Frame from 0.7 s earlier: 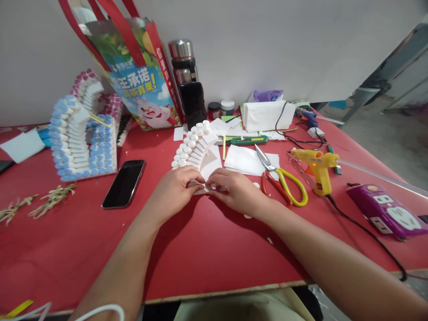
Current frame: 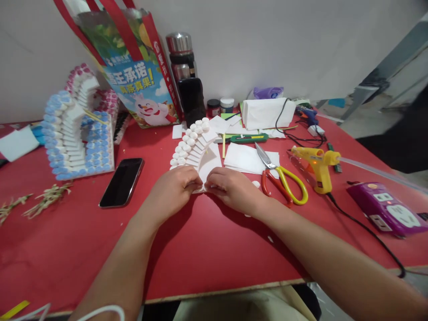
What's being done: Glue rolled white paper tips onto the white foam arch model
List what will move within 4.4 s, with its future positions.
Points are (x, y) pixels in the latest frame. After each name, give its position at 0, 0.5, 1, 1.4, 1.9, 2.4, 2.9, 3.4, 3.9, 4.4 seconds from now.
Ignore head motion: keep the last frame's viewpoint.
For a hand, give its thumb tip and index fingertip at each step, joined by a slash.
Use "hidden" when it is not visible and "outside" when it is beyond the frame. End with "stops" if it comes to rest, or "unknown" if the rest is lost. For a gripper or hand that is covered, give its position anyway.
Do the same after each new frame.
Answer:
yellow hot glue gun: (319, 163) (319, 163) (319, 163) (319, 163) (321, 161) (338, 132) (271, 147) (272, 146) (275, 147) (278, 153)
rolled white paper tip: hidden hidden hidden (242, 182) (244, 181) (239, 177) (231, 172) (231, 174) (228, 168) (215, 156)
left hand: (199, 184)/(201, 190) (233, 191)/(235, 196) (243, 196)/(244, 198) (244, 185)/(247, 177) (239, 186)/(242, 175) (235, 180)/(232, 173) (233, 177)/(232, 167) (232, 179)/(237, 170) (234, 175)/(234, 162) (216, 161)/(214, 153)
right hand: (209, 188)/(208, 191) (269, 157)/(276, 169) (283, 184)/(295, 189) (321, 186)/(333, 192) (309, 165)/(309, 172) (317, 139)/(310, 141) (264, 149)/(258, 155) (264, 148)/(258, 152) (265, 147)/(260, 158) (268, 154)/(261, 171)

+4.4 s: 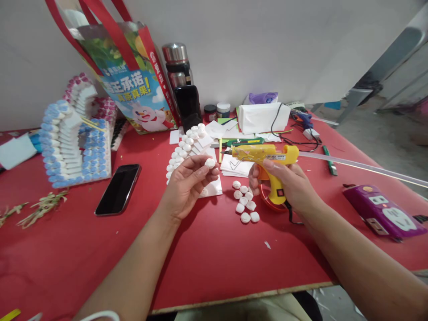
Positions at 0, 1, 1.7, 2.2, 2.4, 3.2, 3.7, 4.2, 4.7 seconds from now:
yellow hot glue gun: (270, 160) (267, 160) (265, 166) (263, 169) (262, 170) (263, 168) (264, 169) (264, 167) (273, 159)
rolled white paper tip: (210, 163) (216, 173) (208, 164) (213, 166) (213, 166) (211, 164) (212, 165) (212, 164) (215, 168)
left hand: (211, 168)/(210, 160) (222, 177)/(224, 167) (211, 167)/(208, 158) (212, 169)/(212, 162) (213, 169)/(212, 162) (211, 167)/(210, 163) (212, 168)/(211, 163) (212, 168)/(212, 165) (216, 170)/(216, 166)
right hand: (262, 160)/(256, 178) (259, 158)/(255, 173) (257, 165)/(254, 182) (253, 169)/(255, 190) (252, 170)/(255, 191) (253, 169)/(259, 190) (253, 170)/(259, 192) (254, 169)/(260, 190) (263, 159)/(261, 179)

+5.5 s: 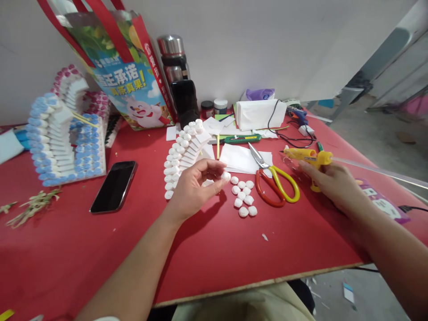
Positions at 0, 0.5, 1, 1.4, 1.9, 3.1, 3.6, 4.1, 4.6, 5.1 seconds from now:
rolled white paper tip: (226, 177) (231, 184) (235, 206) (233, 208) (226, 196) (208, 187) (210, 188) (211, 187) hidden hidden
left hand: (228, 179)/(227, 169) (229, 188)/(236, 175) (235, 213)/(245, 173) (229, 214)/(244, 175) (215, 191)/(222, 162) (201, 178)/(210, 177) (207, 183)/(209, 181) (213, 188)/(214, 186) (209, 175)/(215, 170) (213, 174)/(227, 175)
right hand: (298, 163)/(309, 178) (301, 208)/(292, 184) (243, 208)/(225, 207) (238, 210)/(231, 212) (233, 201)/(229, 199) (212, 191)/(214, 191) (232, 167)/(227, 166) (239, 163)/(234, 165) (256, 150)/(252, 151) (254, 171)/(252, 170)

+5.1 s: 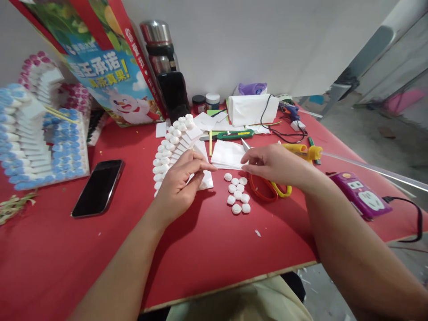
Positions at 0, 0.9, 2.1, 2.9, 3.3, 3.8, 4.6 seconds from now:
yellow hot glue gun: (307, 153) (307, 153) (307, 153) (304, 153) (295, 132) (249, 166) (245, 169)
rolled white paper tip: hidden hidden (219, 169) (200, 157) (198, 157) (202, 159) (203, 159)
left hand: (203, 172)/(218, 173) (230, 189)/(236, 192) (221, 173)/(221, 163) (200, 162)/(201, 153) (200, 161)/(200, 152) (203, 161)/(204, 154) (203, 162)/(204, 154)
right hand: (246, 168)/(244, 167) (245, 170)/(240, 166) (258, 164)/(267, 177) (295, 160)/(294, 163) (273, 146)/(271, 148) (241, 169)/(246, 185) (240, 172)/(251, 193)

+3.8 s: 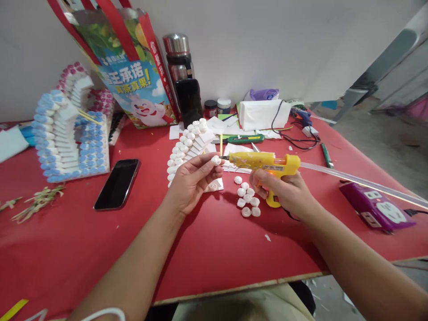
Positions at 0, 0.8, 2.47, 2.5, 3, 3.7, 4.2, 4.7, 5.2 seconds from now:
yellow hot glue gun: (269, 168) (268, 170) (284, 164) (290, 162) (305, 161) (317, 160) stops
rolled white paper tip: (216, 160) (217, 160) (209, 154) (209, 154) (216, 158) (223, 170) (240, 221) (239, 228) (231, 172)
left hand: (217, 162)/(218, 155) (217, 163)/(218, 156) (211, 159)/(208, 151) (211, 159)/(208, 151) (214, 162)/(215, 153) (222, 175)/(224, 156) (238, 228)/(256, 181) (238, 235)/(257, 185) (200, 155)/(206, 145)
right hand: (255, 172)/(258, 188) (253, 175)/(264, 196) (268, 167)/(275, 188) (274, 165)/(279, 185) unknown

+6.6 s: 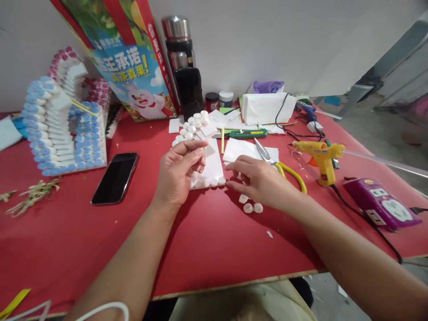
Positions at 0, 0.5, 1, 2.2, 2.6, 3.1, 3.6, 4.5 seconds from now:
white foam arch model: (203, 147) (203, 147) (203, 147) (203, 147) (203, 147) (202, 149) (198, 149) (192, 158)
left hand: (204, 152)/(208, 146) (204, 152)/(207, 145) (204, 152)/(208, 146) (218, 180)/(215, 184) (211, 163)/(210, 166) (186, 144)/(182, 132) (199, 160)/(169, 124) (188, 166)/(161, 130)
right hand: (229, 182)/(225, 174) (224, 181)/(217, 185) (222, 182)/(219, 185) (223, 182)/(221, 187) (235, 167)/(229, 166) (251, 152)/(246, 156) stops

